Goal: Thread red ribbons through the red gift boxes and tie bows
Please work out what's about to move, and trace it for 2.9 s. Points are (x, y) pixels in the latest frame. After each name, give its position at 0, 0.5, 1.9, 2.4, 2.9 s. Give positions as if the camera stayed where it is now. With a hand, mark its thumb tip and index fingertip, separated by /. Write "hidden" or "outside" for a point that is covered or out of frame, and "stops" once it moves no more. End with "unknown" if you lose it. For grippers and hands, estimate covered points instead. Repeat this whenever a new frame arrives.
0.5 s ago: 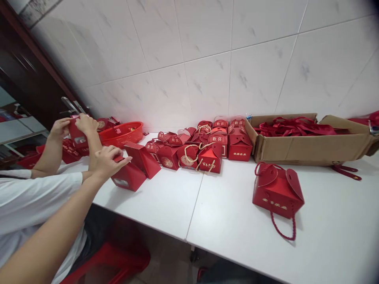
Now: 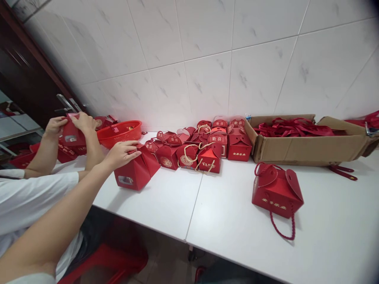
red gift box with red rope handle: (277, 191) (277, 191) (296, 237) (233, 154) (256, 151)
red gift box with oval window: (132, 170) (133, 174) (302, 180) (302, 180) (297, 180)
red gift box with oval window: (149, 161) (150, 167) (284, 152) stops

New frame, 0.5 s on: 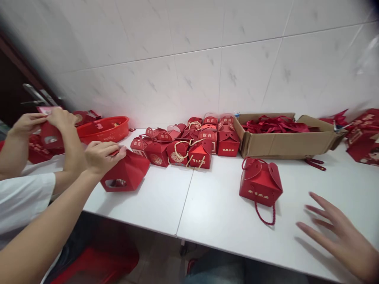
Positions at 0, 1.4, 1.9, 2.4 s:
red gift box with red rope handle: (261, 182) (275, 222) (222, 150) (243, 146)
red gift box with oval window: (120, 174) (282, 172) (282, 172) (278, 173)
red gift box with oval window: (139, 165) (268, 147) stops
right hand: (295, 219)/(304, 191) (280, 250)/(288, 195) (221, 160)/(234, 140) (295, 160)/(295, 153)

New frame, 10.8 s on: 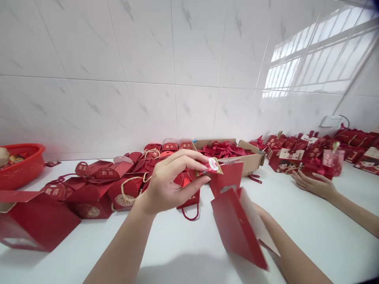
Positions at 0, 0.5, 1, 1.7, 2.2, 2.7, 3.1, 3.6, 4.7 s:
red gift box with oval window: hidden hidden (230, 211) (236, 213) (235, 209) (230, 211) (223, 211) (226, 221) (226, 221)
red gift box with oval window: (228, 176) (228, 176) (228, 176) (228, 176) (228, 176) (228, 176) (233, 169) (230, 168) (238, 157)
small wrapped candy: (212, 166) (215, 162) (231, 161) (295, 158) (304, 158) hidden hidden hidden (246, 217)
left hand: (204, 177)/(208, 173) (203, 176)/(202, 148) (216, 183)/(219, 156) (251, 226)/(237, 191) (249, 219)/(231, 190) (234, 221)/(229, 187) (220, 206)/(230, 191) (213, 164)/(219, 166) (218, 177)/(224, 181)

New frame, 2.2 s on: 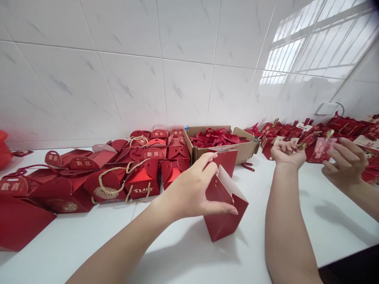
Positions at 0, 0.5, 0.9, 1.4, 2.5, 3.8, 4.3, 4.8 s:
red gift box with oval window: (225, 205) (219, 207) (211, 208) (214, 219) stops
red gift box with oval window: (225, 162) (225, 162) (223, 161) (220, 159) (231, 145) (229, 145) (209, 147) (204, 145)
small wrapped candy: (299, 147) hidden hidden hidden (240, 213) stops
left hand: (240, 217)/(222, 182) (223, 218)/(219, 180) (208, 203)/(220, 185) (203, 153)/(210, 156) (207, 169)/(214, 174) (196, 166)/(206, 181) (201, 161)/(203, 161) (195, 159)/(201, 133)
right hand: (298, 145)/(298, 148) (231, 158)/(249, 163) (236, 142)/(233, 149) (222, 154)/(218, 149) (222, 162)/(221, 136) (266, 150)/(261, 111) (244, 151)/(222, 123) (228, 148)/(208, 128)

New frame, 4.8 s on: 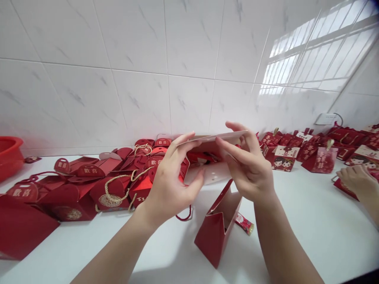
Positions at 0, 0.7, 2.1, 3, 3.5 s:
red gift box with oval window: (210, 156) (215, 152) (180, 144) (189, 152) (205, 157)
red and gold snack packet: hidden hidden (243, 125) (254, 133) (207, 161)
left hand: (200, 167)/(206, 144) (203, 181)/(224, 158) (181, 151)/(177, 135) (191, 161)/(189, 142) (201, 171)/(203, 146)
right hand: (230, 158)/(212, 140) (208, 178)/(194, 171) (245, 138)/(254, 131) (260, 139)/(274, 125) (230, 159)/(218, 145)

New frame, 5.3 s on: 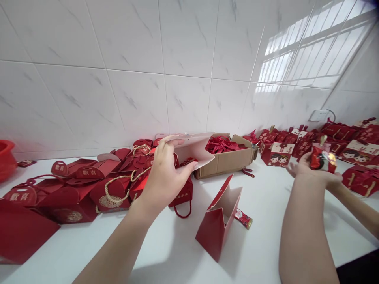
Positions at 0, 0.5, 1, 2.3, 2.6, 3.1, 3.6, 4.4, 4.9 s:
red gift box with oval window: (219, 221) (219, 221) (219, 221) (219, 221) (220, 221) (245, 213) (267, 189) stops
red gift box with oval window: (188, 154) (186, 150) (182, 147) (179, 144) (174, 142) (175, 203) (221, 190) (224, 188) (226, 189)
red and gold snack packet: hidden hidden (368, 156) (368, 156) (368, 156) (368, 156) (368, 156) (368, 156) (293, 238)
left hand: (193, 161)/(186, 143) (191, 160)/(183, 141) (187, 158)/(177, 139) (182, 153)/(172, 135) (164, 142)/(161, 131) (175, 159)/(178, 169) (215, 172)/(220, 173) (214, 181)/(219, 172) (217, 183)/(221, 173)

